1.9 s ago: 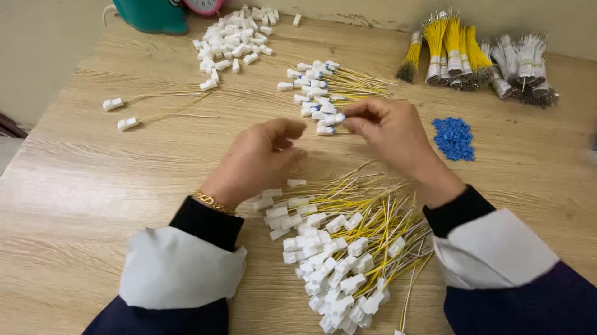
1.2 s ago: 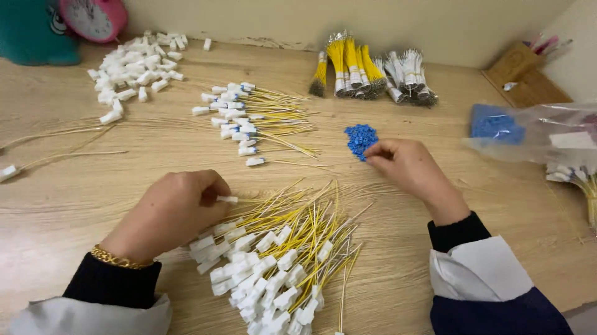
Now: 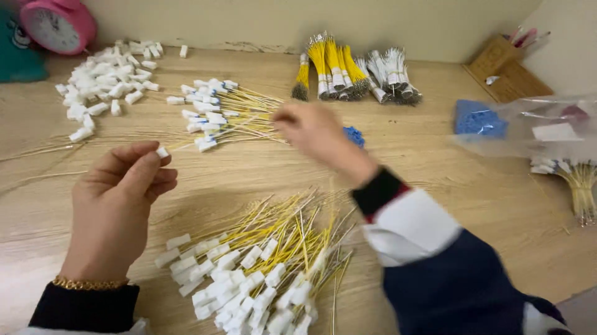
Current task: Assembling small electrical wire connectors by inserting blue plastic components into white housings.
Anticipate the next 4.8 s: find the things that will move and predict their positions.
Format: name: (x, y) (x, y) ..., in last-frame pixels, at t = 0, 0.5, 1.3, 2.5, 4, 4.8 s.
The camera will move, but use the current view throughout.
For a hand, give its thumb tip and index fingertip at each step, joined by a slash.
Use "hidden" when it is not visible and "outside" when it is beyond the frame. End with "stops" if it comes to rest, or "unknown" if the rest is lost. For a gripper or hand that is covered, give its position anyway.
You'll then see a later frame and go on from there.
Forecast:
white connector with wires: (163, 152) (184, 161) (208, 166) (230, 176) (226, 179) (234, 147)
small blue plastic clip: hidden hidden hidden (234, 176) (230, 178) (242, 146)
left hand: (153, 156)/(156, 149) (175, 164)/(178, 157) (205, 172)/(208, 160) (219, 176)/(226, 167) (216, 179)/(221, 173) (197, 210)/(197, 184)
right hand: (275, 126)/(270, 123) (371, 165)/(374, 161) (293, 169)/(285, 159) (223, 187)/(228, 171) (231, 179)/(228, 172) (256, 151)/(247, 145)

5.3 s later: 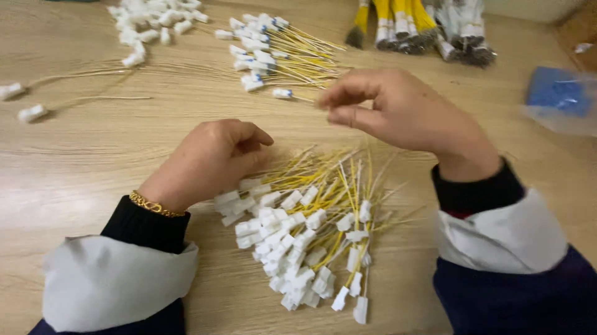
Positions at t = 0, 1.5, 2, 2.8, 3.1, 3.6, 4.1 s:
left hand: (262, 156)/(268, 147) (269, 116)/(270, 104) (258, 116)/(259, 103) (265, 115)/(267, 111) (267, 118)/(270, 109) (270, 117)/(273, 104) (272, 121)/(276, 108)
right hand: (330, 119)/(321, 109) (424, 120)/(421, 110) (422, 119)/(425, 109) (445, 115)/(442, 114) (426, 99)/(419, 91) (301, 119)/(296, 106) (302, 124)/(298, 107)

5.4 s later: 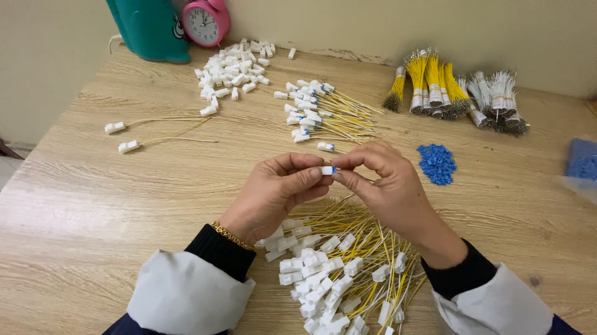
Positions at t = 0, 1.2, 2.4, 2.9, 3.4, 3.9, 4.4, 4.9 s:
white connector with wires: (327, 170) (328, 170) (291, 147) hidden hidden hidden hidden hidden
white connector with wires: (400, 262) (400, 262) (400, 262) (392, 258) (356, 184) (317, 163) stops
small blue plastic clip: (334, 170) (335, 170) (294, 147) hidden hidden hidden hidden hidden
left hand: (320, 172)/(321, 164) (318, 171)/(323, 164) (289, 152)/(286, 140) (304, 161)/(303, 143) (334, 197)/(343, 164) (308, 162)/(308, 160) stops
right hand: (334, 170)/(332, 160) (336, 173)/(334, 168) (375, 184)/(370, 177) (393, 258)/(387, 250) (362, 193)/(355, 182) (456, 170)/(456, 169) (440, 182)/(447, 177) (452, 178)/(448, 176)

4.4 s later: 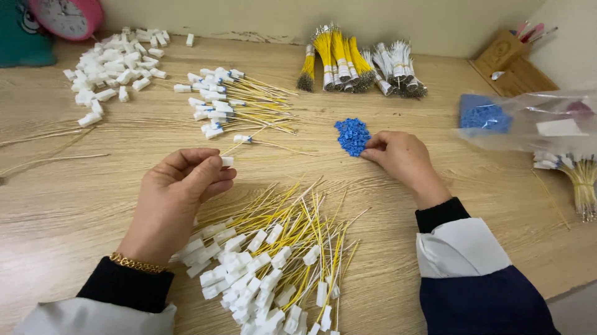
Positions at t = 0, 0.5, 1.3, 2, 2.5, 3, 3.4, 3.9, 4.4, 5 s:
small blue plastic clip: hidden hidden (329, 147) (238, 157) stops
right hand: (362, 154)/(367, 148) (371, 149)/(368, 147) (334, 153)/(327, 144) (240, 161)/(233, 153) (239, 161)/(235, 153) (242, 160)/(241, 152) (238, 163)/(234, 152) (243, 161)/(241, 155) (239, 164)/(236, 156) (242, 165)/(236, 154)

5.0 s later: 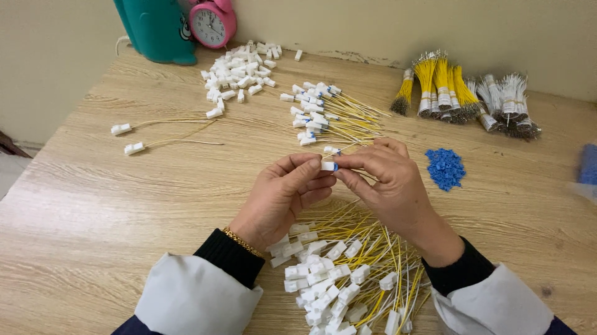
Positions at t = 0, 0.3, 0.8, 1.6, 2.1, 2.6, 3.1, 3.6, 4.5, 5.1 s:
white connector with wires: (404, 315) (404, 315) (404, 315) (404, 315) (407, 318) (405, 235) (321, 164) (313, 162) (321, 168) (325, 170)
small blue plastic clip: hidden hidden hidden hidden hidden hidden hidden hidden (359, 168) (342, 167)
left hand: (317, 162)/(320, 160) (319, 163)/(320, 163) (320, 164)/(323, 165) (298, 158)/(291, 140) (310, 167)/(310, 157) (321, 171)/(329, 159) (310, 164)/(314, 162) (301, 161)/(307, 155) (319, 171)/(320, 160) (322, 174)/(322, 163)
right hand: (337, 171)/(335, 161) (338, 174)/(334, 166) (338, 173)/(333, 167) (417, 285)/(409, 289) (395, 302)/(389, 301) (414, 220)/(411, 218) (397, 152)/(395, 146) (460, 185)/(459, 182) (359, 178)/(356, 161) (340, 176)/(341, 159)

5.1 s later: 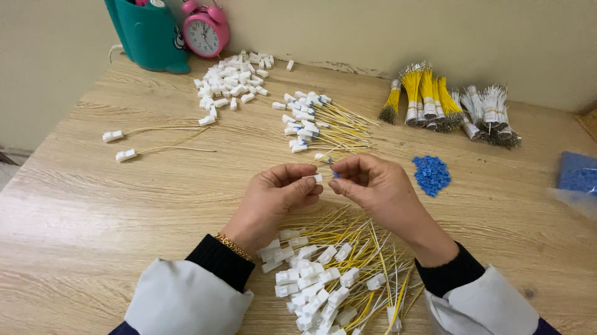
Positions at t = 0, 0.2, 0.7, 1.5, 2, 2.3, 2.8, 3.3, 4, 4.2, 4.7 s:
white connector with wires: (318, 178) (319, 178) (319, 177) (319, 178) (322, 181) (323, 183) (324, 186) (325, 184) (325, 190) (323, 180) (282, 166)
small blue plastic clip: (335, 175) (335, 175) (335, 174) (336, 174) (329, 181) (330, 182) (331, 187) (331, 184) (328, 190) (327, 181) hidden
left hand: (315, 182)/(315, 171) (316, 182)/(317, 171) (315, 180)/(315, 169) (315, 181)/(316, 170) (315, 181)/(320, 173) (318, 183)/(320, 175) (318, 185)/(320, 177) (318, 184)/(321, 177) (321, 189)/(321, 183) (318, 182)/(319, 171) (299, 168)/(295, 143)
right hand: (333, 184)/(334, 167) (335, 174)/(332, 169) (344, 168)/(341, 162) (336, 180)/(335, 166) (328, 184)/(327, 174) (328, 185)/(326, 178) (328, 189)/(326, 180) (330, 186)/(329, 179) (326, 190)/(329, 190) (329, 179)/(325, 174) (405, 281)/(397, 278)

